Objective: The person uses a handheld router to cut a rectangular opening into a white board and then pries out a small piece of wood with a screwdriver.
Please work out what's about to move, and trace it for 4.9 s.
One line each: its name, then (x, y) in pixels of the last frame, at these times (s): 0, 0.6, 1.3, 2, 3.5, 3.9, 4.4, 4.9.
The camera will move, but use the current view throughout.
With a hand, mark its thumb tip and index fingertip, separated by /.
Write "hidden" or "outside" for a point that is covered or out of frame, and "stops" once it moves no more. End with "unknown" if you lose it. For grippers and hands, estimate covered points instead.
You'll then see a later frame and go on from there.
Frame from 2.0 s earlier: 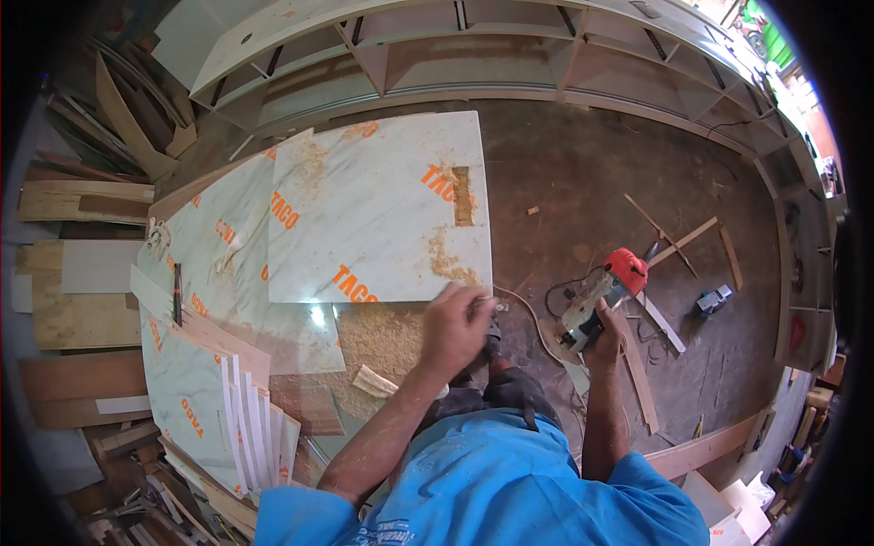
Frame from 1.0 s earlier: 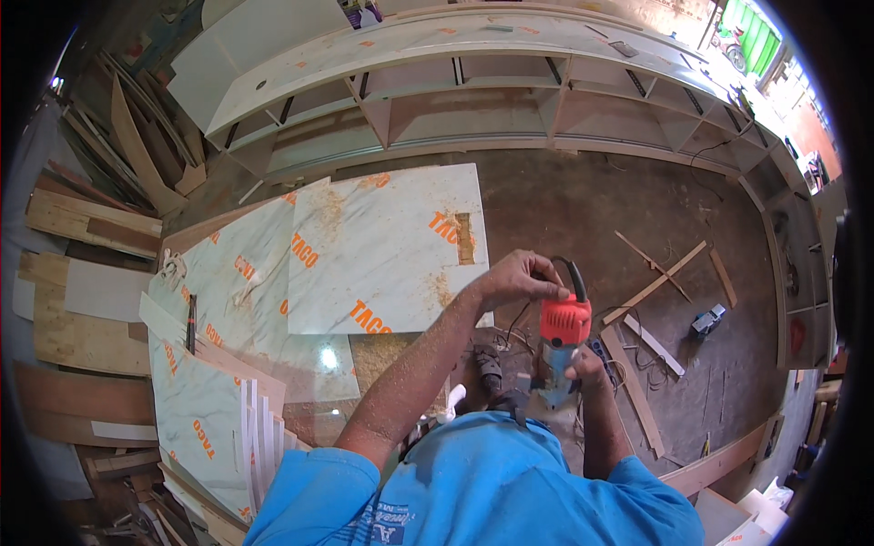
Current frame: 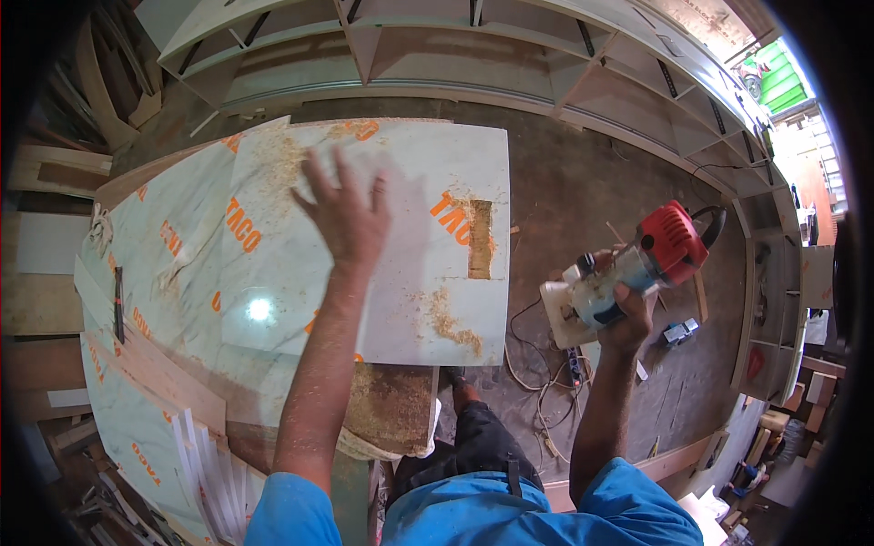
red and silver handheld router: (631, 270) (539, 167) (520, 172) (528, 173) (525, 250) (523, 197) (513, 260) (526, 185)
left hand: (385, 174)/(340, 146) (361, 136)/(326, 115) (361, 131)/(327, 118) (362, 132)/(325, 116) (362, 129)/(326, 110) (351, 131)/(322, 116) stops
right hand: (617, 294)/(617, 247) (515, 173)/(533, 142) (492, 181)/(513, 146) (496, 181)/(519, 148) (483, 258)/(515, 214) (488, 207)/(511, 177) (475, 272)/(494, 236) (493, 195)/(515, 164)

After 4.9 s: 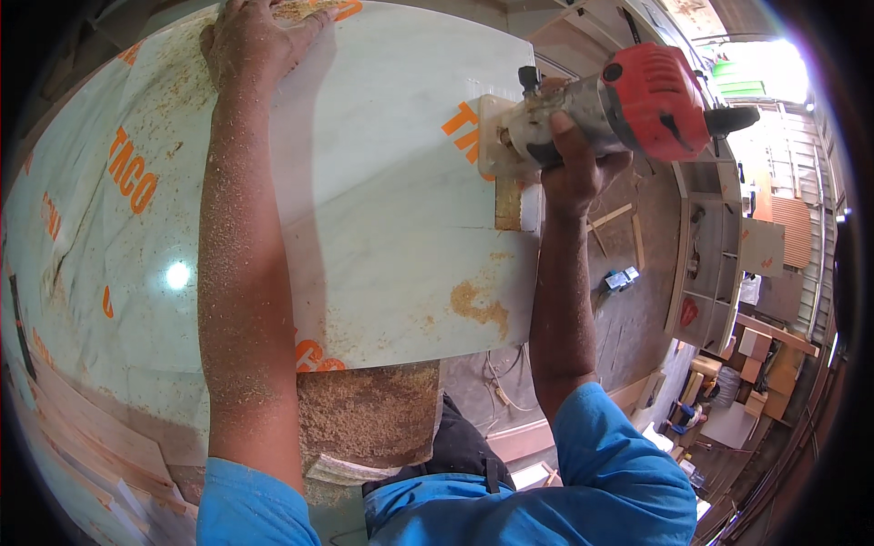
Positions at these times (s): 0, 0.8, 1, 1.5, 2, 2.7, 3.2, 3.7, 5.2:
red and silver handheld router: (601, 116) (608, 224) (613, 169) (609, 165) (597, 232) (591, 94) (593, 219) (586, 98) (606, 180)
right hand: (555, 118)/(581, 85) (560, 232)/(598, 166) (564, 177)/(601, 125) (559, 167)/(585, 124) (539, 249)/(578, 171) (544, 102)/(563, 64) (530, 232)/(576, 155) (538, 104)/(564, 70) (552, 191)/(590, 134)

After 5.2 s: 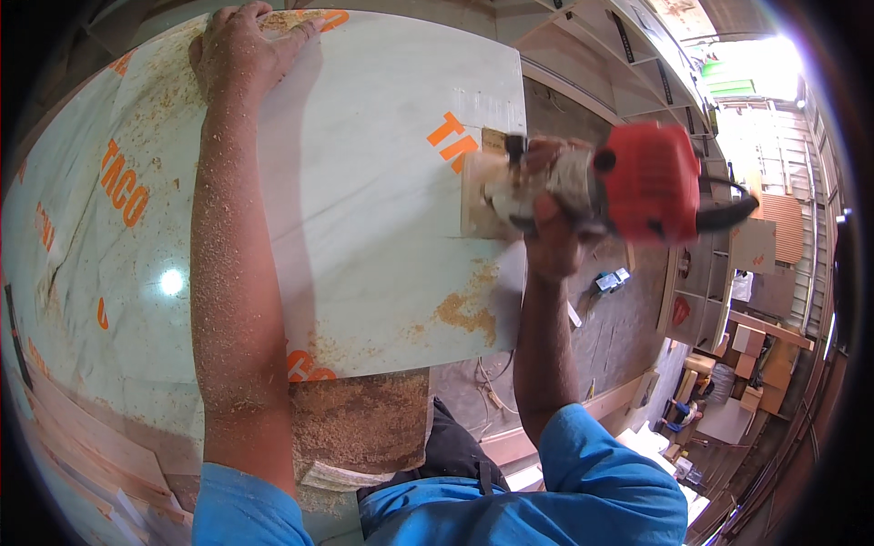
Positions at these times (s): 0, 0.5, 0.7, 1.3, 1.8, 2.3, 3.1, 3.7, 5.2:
red and silver handheld router: (590, 188) (597, 237) (598, 239) (586, 196) (579, 104) (591, 108) (598, 160) (602, 239) (602, 244)
right hand: (536, 201)/(575, 143) (544, 254)/(583, 182) (548, 256)/(586, 183) (528, 213)/(567, 150) (522, 111)/(546, 93) (552, 108)/(567, 83) (555, 163)/(582, 123) (550, 248)/(590, 186) (554, 253)/(603, 190)

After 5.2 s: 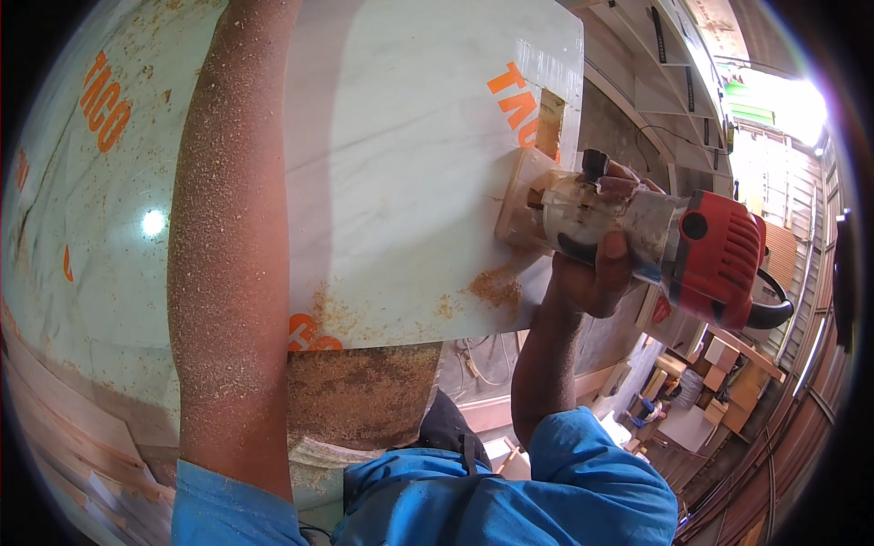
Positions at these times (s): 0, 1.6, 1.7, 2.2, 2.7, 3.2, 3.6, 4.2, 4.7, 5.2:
red and silver handheld router: (655, 239) (655, 227) (660, 193) (668, 161) (705, 283) (567, 334) (592, 299) outside outside (246, 499)
left hand: outside outside outside outside outside (59, 326)/(75, 344) (299, 306)/(267, 295) outside/(598, 541) outside outside
right hand: (613, 238)/(658, 183) (587, 228)/(641, 161) (595, 190)/(639, 136) (608, 149)/(635, 111) (700, 284)/(694, 259) (569, 321)/(559, 323) (575, 293)/(574, 286) (529, 496)/(560, 447) (445, 528)/(425, 507) (205, 451)/(242, 451)

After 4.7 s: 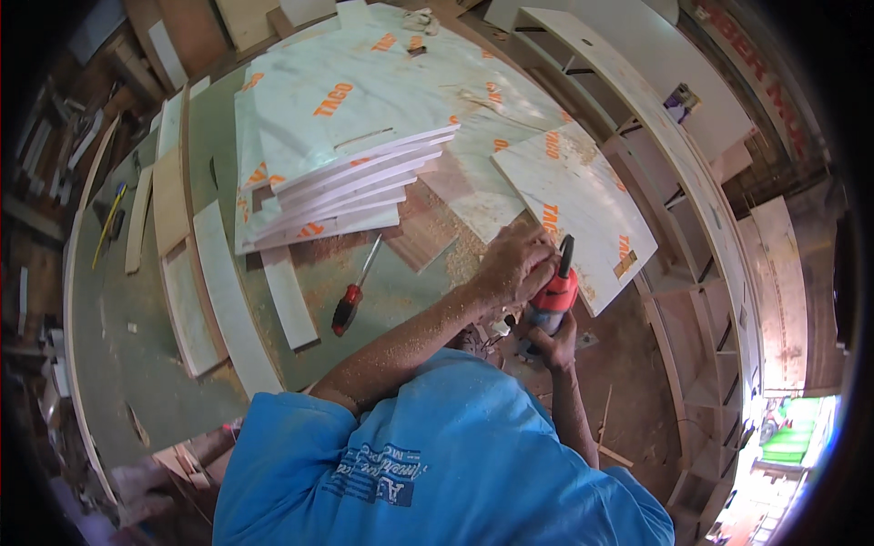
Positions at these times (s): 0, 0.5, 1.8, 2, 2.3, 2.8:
red and silver handheld router: (552, 298) (492, 220) (459, 211) stops
left hand: (555, 266)/(551, 260) (374, 247)/(364, 238) (485, 306)/(489, 276) (601, 506)/(701, 419) outside/(724, 545) (762, 453)/(748, 482)
right hand: (529, 329)/(538, 301) (474, 210)/(467, 233) (524, 443)/(527, 444) (489, 470)/(489, 471) (502, 458)/(500, 459) (505, 481)/(506, 481)

